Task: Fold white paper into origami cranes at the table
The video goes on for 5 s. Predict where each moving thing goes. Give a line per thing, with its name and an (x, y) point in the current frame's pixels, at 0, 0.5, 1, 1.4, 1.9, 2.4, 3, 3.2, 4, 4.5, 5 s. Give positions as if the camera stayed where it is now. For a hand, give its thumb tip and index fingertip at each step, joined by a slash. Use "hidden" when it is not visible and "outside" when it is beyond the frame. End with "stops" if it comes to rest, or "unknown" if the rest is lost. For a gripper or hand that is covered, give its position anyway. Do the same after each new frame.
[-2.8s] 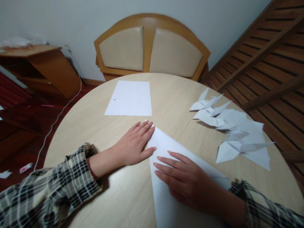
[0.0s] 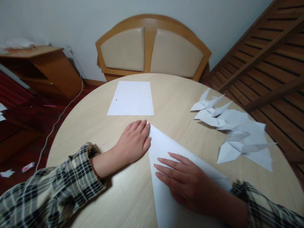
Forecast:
white origami crane: (239, 148) (239, 148) (239, 148) (239, 148) (239, 148) (239, 148) (239, 148) (239, 148) (239, 148) (239, 148) (246, 151)
left hand: (151, 138)/(149, 125) (150, 138)/(143, 121) (149, 138)/(149, 124) (153, 144)/(149, 124) unknown
right hand: (172, 182)/(156, 176) (171, 182)/(156, 176) (171, 183)/(156, 175) (171, 183)/(156, 176) (173, 187)/(155, 176) (169, 189)/(155, 176) (160, 177)/(159, 149) (156, 158)/(153, 140) (153, 153)/(156, 133) (184, 172)/(182, 148) (210, 193)/(210, 166)

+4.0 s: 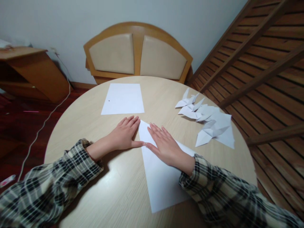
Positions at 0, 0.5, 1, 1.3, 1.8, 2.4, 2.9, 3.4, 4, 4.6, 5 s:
folded white paper sheet: (166, 167) (167, 167) (168, 167) (167, 167) (164, 165) (154, 160) (144, 140) (139, 130) (153, 136) (161, 137) (167, 138)
right hand: (145, 144)/(147, 128) (171, 158)/(169, 139) (192, 171)/(191, 150) (199, 176)/(200, 154) (172, 168)/(166, 150) (174, 165)/(163, 153) (183, 137)/(171, 132) (178, 153)/(171, 149) (194, 174)/(175, 166) (185, 159)/(183, 167) (174, 157)/(173, 161)

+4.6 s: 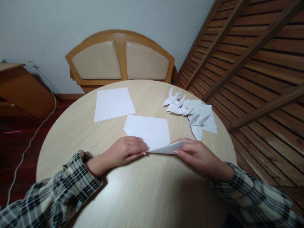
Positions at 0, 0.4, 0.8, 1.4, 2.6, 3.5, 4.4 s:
folded white paper sheet: (151, 134) (157, 135) (155, 143) (143, 144) (141, 145) (142, 144) (143, 142)
left hand: (144, 155)/(151, 152) (146, 158)/(152, 151) (138, 148)/(147, 146) (146, 152)/(150, 139) (147, 158)/(156, 144) (147, 158)/(148, 143) (136, 194)/(142, 153)
right hand: (173, 150)/(173, 158) (164, 150)/(164, 154) (179, 162)/(170, 157) (170, 145)/(159, 141) (168, 146)/(158, 141) (167, 148)/(157, 144) unknown

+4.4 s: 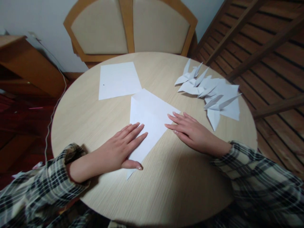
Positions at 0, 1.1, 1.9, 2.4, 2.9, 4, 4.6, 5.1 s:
folded white paper sheet: (149, 124) (148, 123) (149, 124) (149, 124) (148, 124) (151, 124) (157, 115) (156, 115)
left hand: (140, 170)/(148, 134) (131, 169)/(136, 136) (135, 157)/(137, 131) (138, 124)/(137, 111) (136, 110)/(136, 103) (139, 110)/(140, 102) (131, 101)/(141, 107) (143, 115)/(135, 123)

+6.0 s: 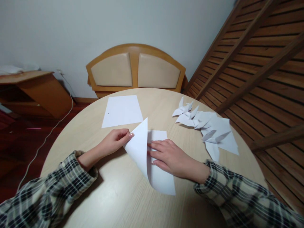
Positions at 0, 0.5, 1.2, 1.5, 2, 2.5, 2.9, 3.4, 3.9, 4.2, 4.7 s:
folded white paper sheet: (150, 158) (144, 174) (143, 175) stops
left hand: (134, 136)/(126, 143) (134, 141)/(129, 143) (135, 142)/(132, 142) (134, 142)/(135, 140) (141, 153)/(143, 150) (139, 159)/(144, 151) stops
right hand: (152, 163)/(146, 156) (149, 171)/(143, 161) (149, 163)/(145, 148) (149, 163)/(145, 148) (148, 164)/(146, 146) (148, 164)/(146, 146) (148, 164)/(146, 147) (148, 164)/(146, 147) (148, 161)/(146, 147) (147, 161)/(146, 146) (148, 155)/(149, 142)

